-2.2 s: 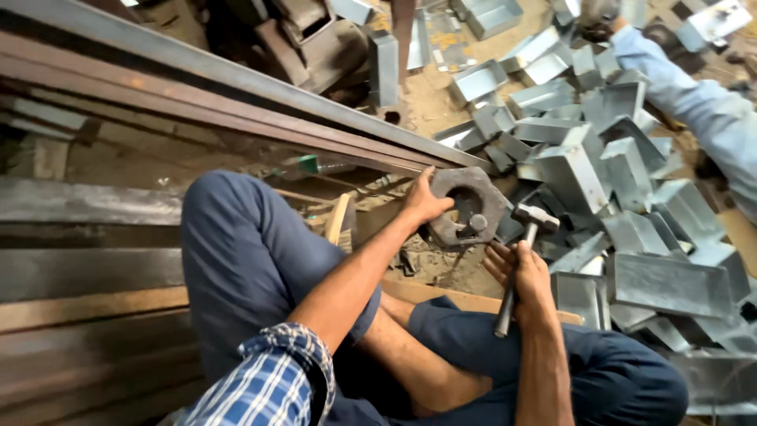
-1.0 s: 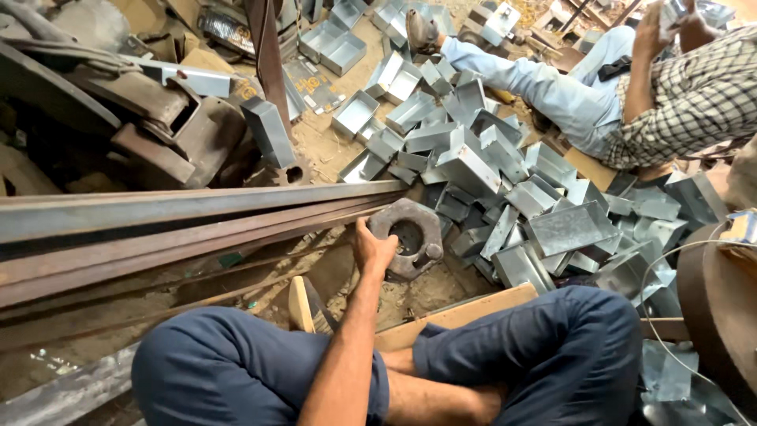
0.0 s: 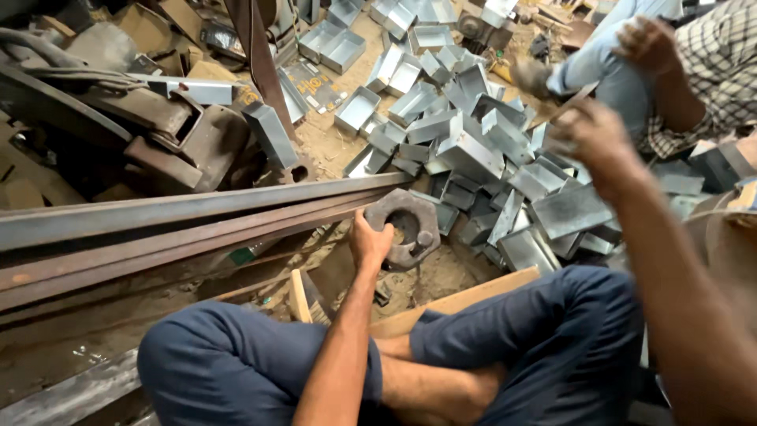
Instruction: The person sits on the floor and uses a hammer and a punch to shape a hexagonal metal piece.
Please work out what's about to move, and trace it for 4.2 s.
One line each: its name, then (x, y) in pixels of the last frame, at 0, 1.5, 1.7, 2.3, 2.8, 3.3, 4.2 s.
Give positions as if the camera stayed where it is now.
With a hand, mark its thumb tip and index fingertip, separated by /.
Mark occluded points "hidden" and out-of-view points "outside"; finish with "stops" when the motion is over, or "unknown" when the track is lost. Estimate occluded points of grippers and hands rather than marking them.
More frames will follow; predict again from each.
large hexagonal metal nut: (402, 228) (405, 227) (405, 226) (401, 229) (403, 226) (404, 228) (414, 218)
left hand: (385, 224)/(362, 207) (389, 222)/(366, 208) (388, 223)/(367, 208) (385, 224)/(362, 208) (387, 221)/(366, 205) (388, 223)/(370, 209) (398, 211)/(378, 199)
right hand: (559, 120)/(560, 110) (469, 199)/(483, 210) (492, 191)/(491, 178) (486, 178)/(502, 170) (470, 193)/(493, 171) (503, 169)/(499, 163) (602, 18)/(624, 25)

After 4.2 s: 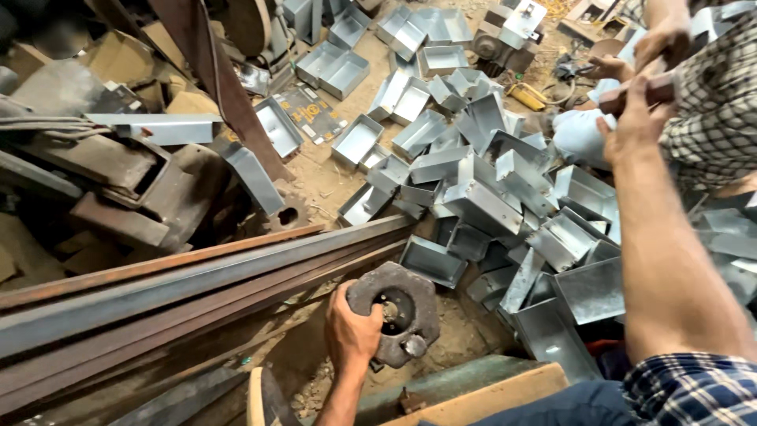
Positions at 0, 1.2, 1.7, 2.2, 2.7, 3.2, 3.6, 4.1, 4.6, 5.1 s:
heavy hammer with wooden handle: (645, 85) outside (521, 366) (448, 389) (445, 391) (536, 408) (446, 363) outside outside outside
large hexagonal metal nut: (393, 311) (378, 336) (378, 336) (399, 290) (405, 297) (399, 299) (393, 301) (399, 311) (399, 311) (402, 300)
left hand: (375, 301)/(354, 281) outside outside (371, 266)/(365, 264) (372, 268)/(356, 264) (370, 271)/(365, 276) (367, 267)/(361, 268) (352, 284)/(340, 275) (426, 364)/(426, 340) (387, 297)/(351, 267)
right hand: (639, 77)/(665, 83) outside/(536, 390) (500, 390)/(492, 383) (440, 398)/(449, 403) (439, 405)/(456, 403) outside (456, 403)/(465, 389) outside outside outside

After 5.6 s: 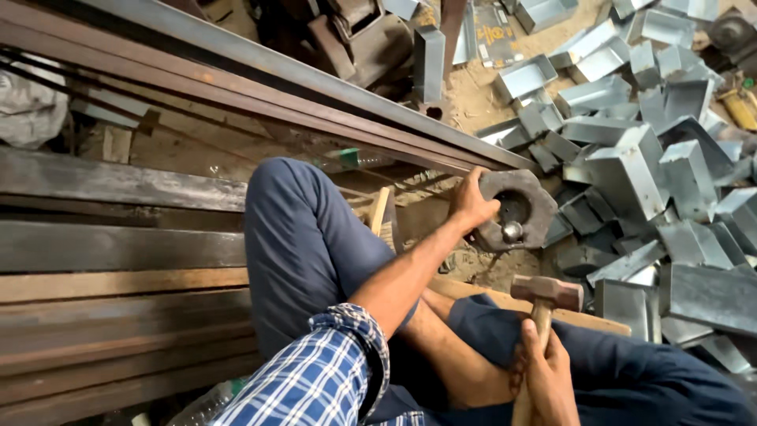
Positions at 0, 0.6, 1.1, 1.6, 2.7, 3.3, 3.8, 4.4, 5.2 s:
heavy hammer with wooden handle: (539, 325) (540, 322) (538, 323) (542, 322) (557, 262) (715, 328) (703, 298) (576, 273) (688, 281)
steel punch with round head: (511, 232) (511, 232) (511, 232) (511, 232) (514, 235) (518, 229) (522, 233) (523, 235) (526, 238)
left hand: (494, 199)/(486, 172) (487, 196)/(473, 172) (493, 198)/(471, 161) (492, 202)/(476, 168) (510, 249)/(513, 230) (512, 243)/(518, 224) (514, 243)/(519, 227) (513, 248)/(522, 231) (519, 252)/(523, 236)
right hand: (528, 322)/(517, 321) (524, 322)/(517, 323) (521, 322)/(520, 336) (522, 321)/(523, 336) (538, 272)/(548, 280) (566, 282)/(573, 280) (597, 307)/(602, 308) (558, 292)/(564, 298) (652, 314)/(626, 306)

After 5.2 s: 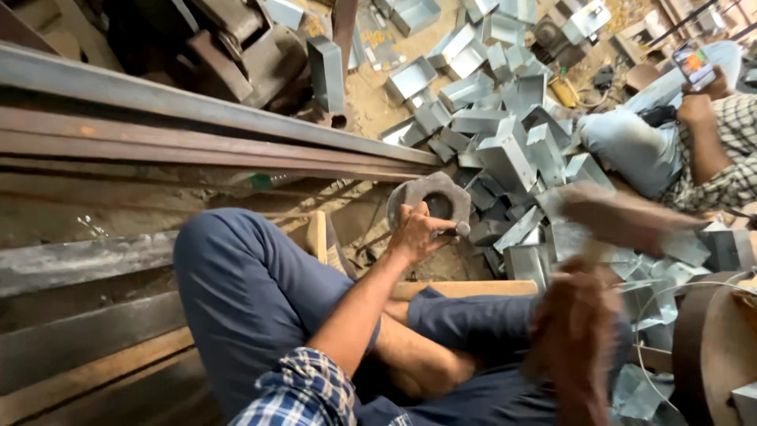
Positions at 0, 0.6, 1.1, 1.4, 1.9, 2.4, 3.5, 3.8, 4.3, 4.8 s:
heavy hammer with wooden handle: (597, 251) (516, 267) (483, 222) (504, 262) (498, 276) (511, 284) (514, 294) (511, 290) (509, 285) (567, 197)
steel punch with round head: (457, 230) (454, 240) (454, 228) (454, 221) (469, 217) (456, 229) (454, 207) (458, 195) (460, 187) (465, 207)
left hand: (454, 244)/(454, 228) (449, 249)/(451, 231) (449, 245)/(451, 227) (458, 236)/(459, 209) (476, 210)/(470, 232) (455, 222)/(465, 220) (466, 188)/(459, 217) (490, 193)/(477, 207) (479, 194)/(472, 203) (483, 211)/(475, 217)
right hand: (579, 285)/(556, 280) (504, 281)/(505, 274) (477, 262)/(499, 245) (510, 264)/(491, 273) (486, 273)/(490, 288) (502, 278)/(497, 293) (511, 287)/(497, 295) (510, 287)/(495, 293) (507, 284)/(491, 288) (553, 214)/(551, 219)

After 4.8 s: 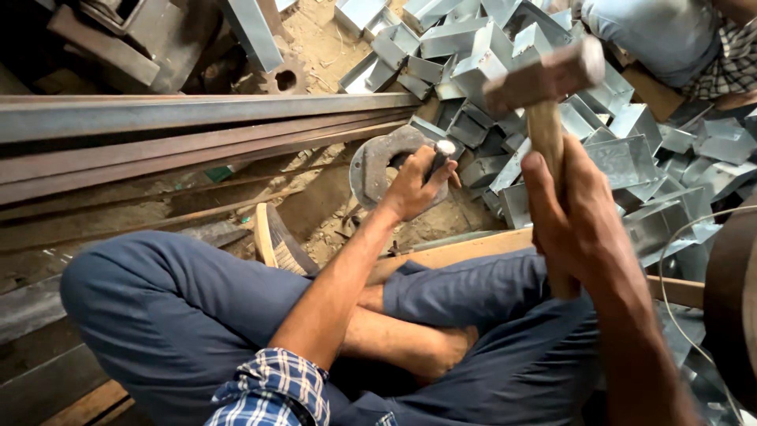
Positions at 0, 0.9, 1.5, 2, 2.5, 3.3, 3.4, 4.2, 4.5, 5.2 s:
heavy hammer with wooden handle: (546, 136) (536, 211) (535, 221) (490, 156) (519, 144) (550, 249) (555, 266) (557, 257) stops
steel punch with round head: (438, 160) (443, 143) (447, 152) (447, 158) (447, 150) (406, 137) (386, 139) (511, 327) (494, 348) (489, 317)
left hand: (454, 165)/(449, 171) (455, 150)/(450, 152) (455, 165)/(441, 156) (448, 170)/(436, 162) (450, 168)/(437, 163) (419, 149)/(425, 155) (403, 147)/(408, 154) (524, 342)/(519, 319) (494, 354)/(497, 346) (495, 343)/(492, 321)
right hand: (529, 165)/(531, 167) (544, 234)/(524, 241) (534, 240)/(523, 253) (491, 179)/(517, 195) (513, 176)/(507, 187) (551, 250)/(536, 265) (554, 262)/(537, 272) (556, 251)/(534, 261) (556, 252)/(535, 262) (560, 254)/(540, 265)

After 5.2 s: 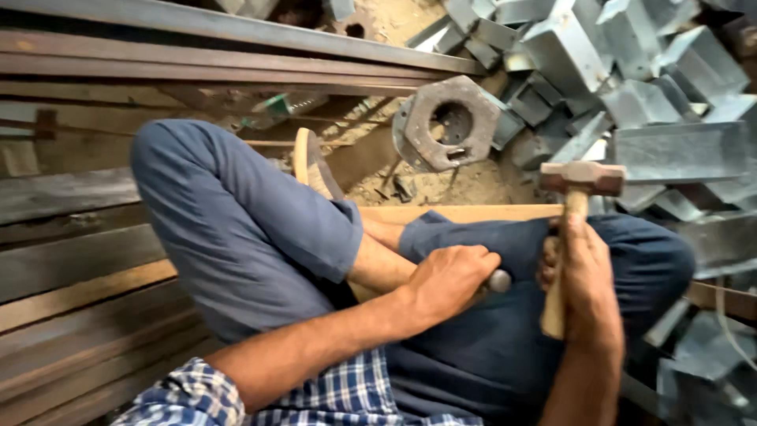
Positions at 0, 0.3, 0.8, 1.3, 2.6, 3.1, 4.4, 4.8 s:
heavy hammer with wooden handle: (574, 222) (569, 227) (568, 231) (570, 226) (573, 228) (575, 227) (574, 220) (538, 219)
steel punch with round head: (492, 282) (475, 280) (486, 271) (486, 271) (496, 265) (427, 140) (449, 144) (452, 170)
left hand: (488, 297)/(489, 275) (445, 291)/(477, 272) (462, 161)/(457, 156) (451, 152)/(454, 153) (502, 281)/(501, 256) (455, 152)/(436, 143) (470, 156)/(461, 140) (458, 176)/(466, 158)
right hand: (574, 220)/(552, 232) (569, 222)/(547, 232) (568, 223)/(544, 235) (569, 219)/(545, 231) (574, 222)/(548, 232) (575, 220)/(550, 231) (571, 212)/(546, 226) (505, 237)/(520, 238)

